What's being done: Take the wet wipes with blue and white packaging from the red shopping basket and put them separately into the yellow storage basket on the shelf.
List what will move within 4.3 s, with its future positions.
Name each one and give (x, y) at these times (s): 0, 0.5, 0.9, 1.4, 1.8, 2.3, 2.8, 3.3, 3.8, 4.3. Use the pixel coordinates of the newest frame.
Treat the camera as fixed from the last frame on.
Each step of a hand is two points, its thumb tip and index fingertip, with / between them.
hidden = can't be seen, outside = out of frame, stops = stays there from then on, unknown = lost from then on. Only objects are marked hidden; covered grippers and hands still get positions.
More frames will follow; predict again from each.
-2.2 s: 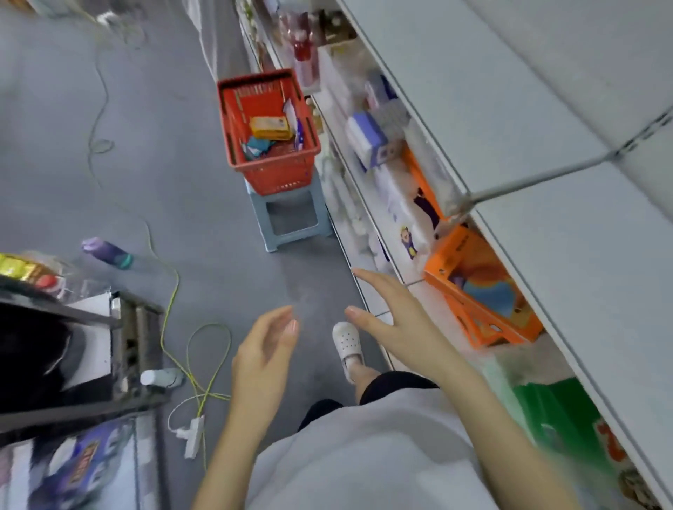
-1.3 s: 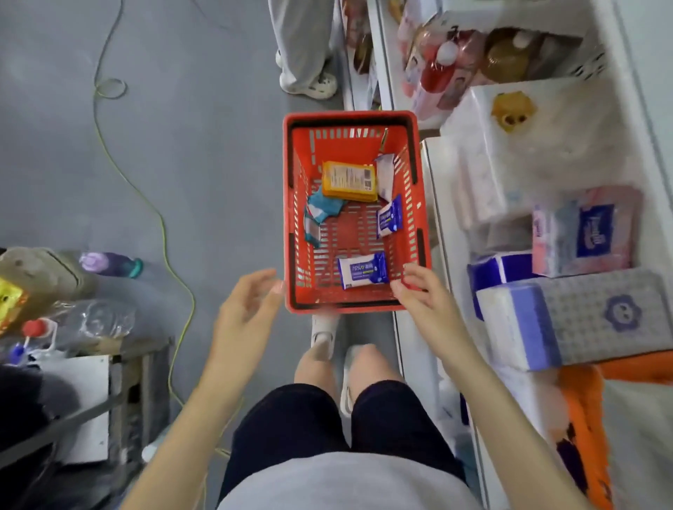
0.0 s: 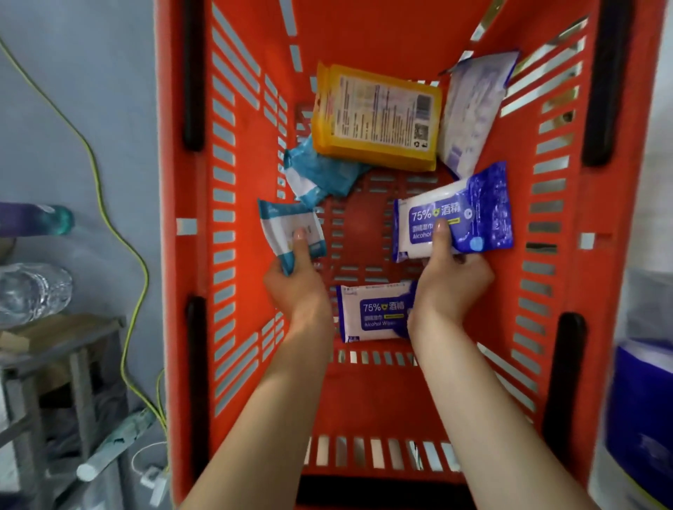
teal and white wet wipe pack: (291, 231) (281, 254) hidden hidden hidden hidden hidden hidden hidden hidden
dark blue and white alcohol wipe pack: (452, 218) (478, 227) hidden hidden hidden hidden hidden hidden hidden hidden
left hand: (299, 226)/(303, 246) (293, 247)/(296, 217) unknown
right hand: (443, 220)/(439, 227) (490, 224)/(500, 217) unknown

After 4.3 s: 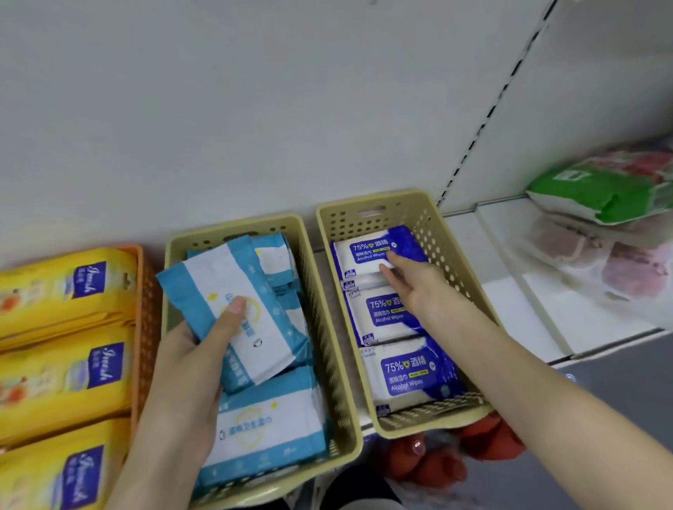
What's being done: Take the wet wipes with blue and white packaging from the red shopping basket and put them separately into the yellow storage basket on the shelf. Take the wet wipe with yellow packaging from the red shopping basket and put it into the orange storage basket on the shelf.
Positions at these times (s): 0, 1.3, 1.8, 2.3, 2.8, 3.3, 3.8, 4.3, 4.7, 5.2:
teal and white wet wipe pack: (233, 310) (258, 362) (208, 345) (229, 303) (212, 276) (214, 281) (214, 281) hidden hidden hidden
left hand: (241, 300)/(246, 296) (238, 393)/(243, 362) (187, 339)/(179, 322) (164, 317)/(165, 282) (181, 308)/(183, 274) (186, 303)/(186, 275) outside outside outside unknown
right hand: (381, 250)/(385, 254) (295, 333)/(289, 325) (243, 330)/(236, 296) (246, 288)/(256, 265) (233, 253)/(256, 216) (234, 274)/(223, 239) outside outside outside unknown

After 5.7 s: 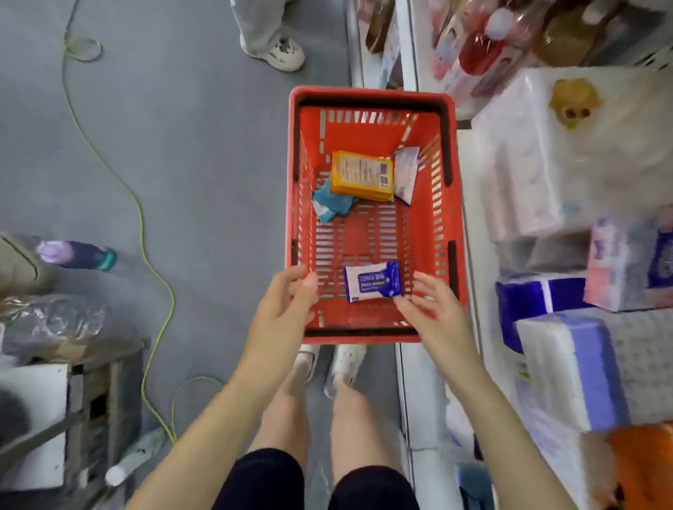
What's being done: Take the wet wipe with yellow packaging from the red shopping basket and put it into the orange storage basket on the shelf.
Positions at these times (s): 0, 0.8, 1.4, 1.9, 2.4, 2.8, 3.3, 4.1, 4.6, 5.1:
yellow wet wipe pack: (363, 174) (354, 174) (360, 194) (343, 244) (344, 254) (355, 234) outside hidden hidden hidden
yellow wet wipe pack: hidden hidden (377, 177) (351, 179) (359, 184) (420, 208) outside hidden hidden hidden
left hand: (310, 279)/(316, 271) (328, 209)/(335, 216) (339, 201)/(351, 206) (340, 235)/(343, 237) (338, 245)/(342, 247) (341, 220)/(358, 233) outside unknown
right hand: (395, 297)/(410, 270) (355, 183)/(359, 157) (362, 188)/(354, 191) (355, 197)/(366, 168) (355, 186)/(356, 182) (458, 194)/(405, 188) outside unknown

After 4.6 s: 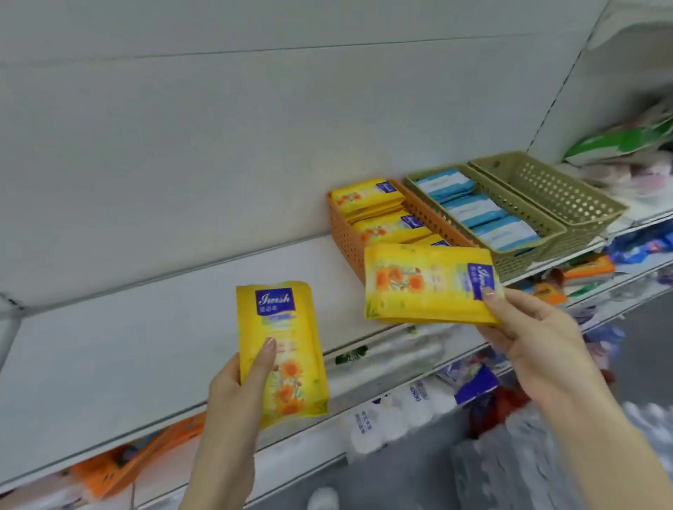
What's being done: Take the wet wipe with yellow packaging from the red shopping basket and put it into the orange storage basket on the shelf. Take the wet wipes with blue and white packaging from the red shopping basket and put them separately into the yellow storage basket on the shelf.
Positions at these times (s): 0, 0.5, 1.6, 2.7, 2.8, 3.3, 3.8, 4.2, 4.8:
yellow wet wipe pack: (282, 350) (310, 248) (381, 224) (418, 258) (418, 258) (415, 253) stops
yellow wet wipe pack: (431, 284) (392, 221) stops
left hand: (275, 341)/(286, 345) (305, 236)/(311, 240) (386, 216)/(366, 210) (399, 250)/(361, 245) (401, 250)/(374, 246) (406, 256)/(375, 256) (206, 458)/(198, 443) outside outside
right hand: (482, 290)/(478, 293) (420, 207)/(423, 207) (427, 175)/(418, 170) (439, 238)/(438, 227) (436, 242)/(438, 228) (441, 237)/(432, 218) (257, 398)/(234, 350) outside outside

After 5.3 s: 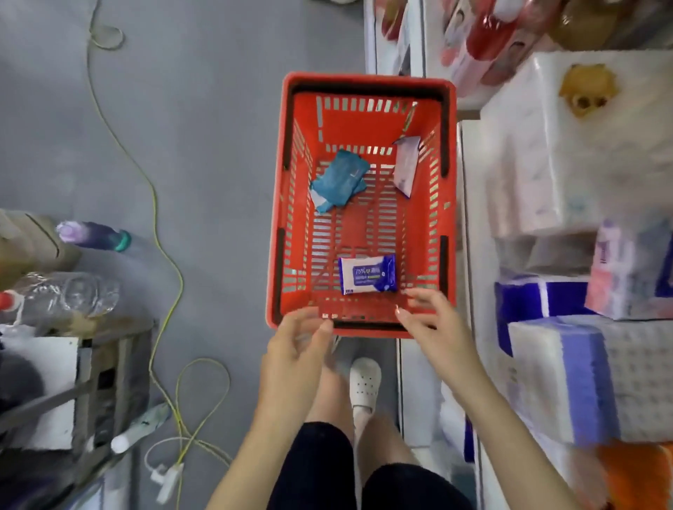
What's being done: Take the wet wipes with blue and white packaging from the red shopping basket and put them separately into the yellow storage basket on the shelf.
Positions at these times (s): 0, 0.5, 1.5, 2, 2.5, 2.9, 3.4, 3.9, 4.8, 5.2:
teal and white wet wipe pack: (342, 177) (342, 177) (355, 165) (382, 396) outside hidden hidden hidden hidden hidden
dark blue and white alcohol wipe pack: (367, 273) (363, 274) (384, 231) (415, 485) outside hidden hidden hidden hidden hidden
left hand: (329, 321)/(326, 310) (346, 193)/(333, 188) (361, 175)/(364, 165) unknown
right hand: (395, 310)/(402, 291) (365, 264)/(366, 247) (385, 226)/(385, 219) unknown

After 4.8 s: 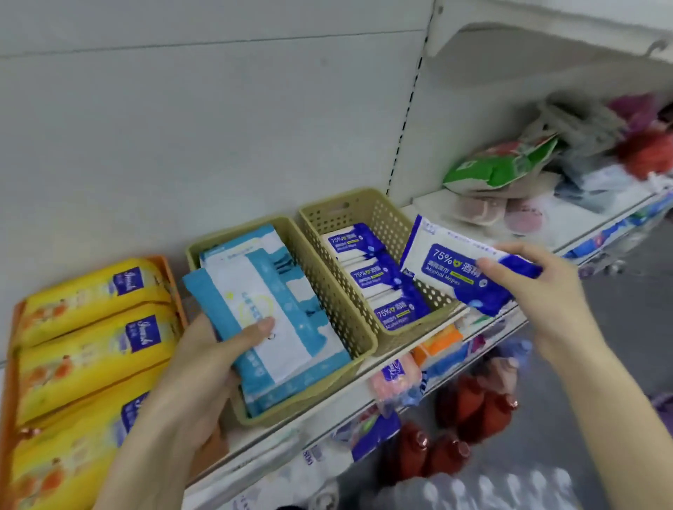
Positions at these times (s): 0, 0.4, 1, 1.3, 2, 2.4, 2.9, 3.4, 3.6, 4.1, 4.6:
teal and white wet wipe pack: (254, 319) (255, 302) (267, 285) (253, 275) (293, 288) (283, 285) (265, 295) stops
dark blue and white alcohol wipe pack: (466, 267) (376, 265) (373, 273) (373, 272) (373, 272) (373, 272) (373, 272) (373, 272) (373, 272) (373, 272) hidden
left hand: (272, 323)/(268, 288) (263, 291)/(265, 278) (277, 276)/(279, 265) (264, 266)/(265, 257) (278, 292)/(279, 276) (257, 310)/(251, 310) (248, 302)/(242, 282) (243, 311)/(250, 286) (248, 311)/(251, 288) (242, 368)/(222, 323) outside
right hand: (477, 259)/(490, 248) (375, 249)/(379, 247) (367, 261)/(375, 246) (369, 257)/(375, 237) (329, 256)/(314, 249) (307, 272)/(309, 268) (276, 288)/(282, 268) (282, 298)/(280, 261) (288, 305)/(287, 275) (291, 328)/(281, 292) outside

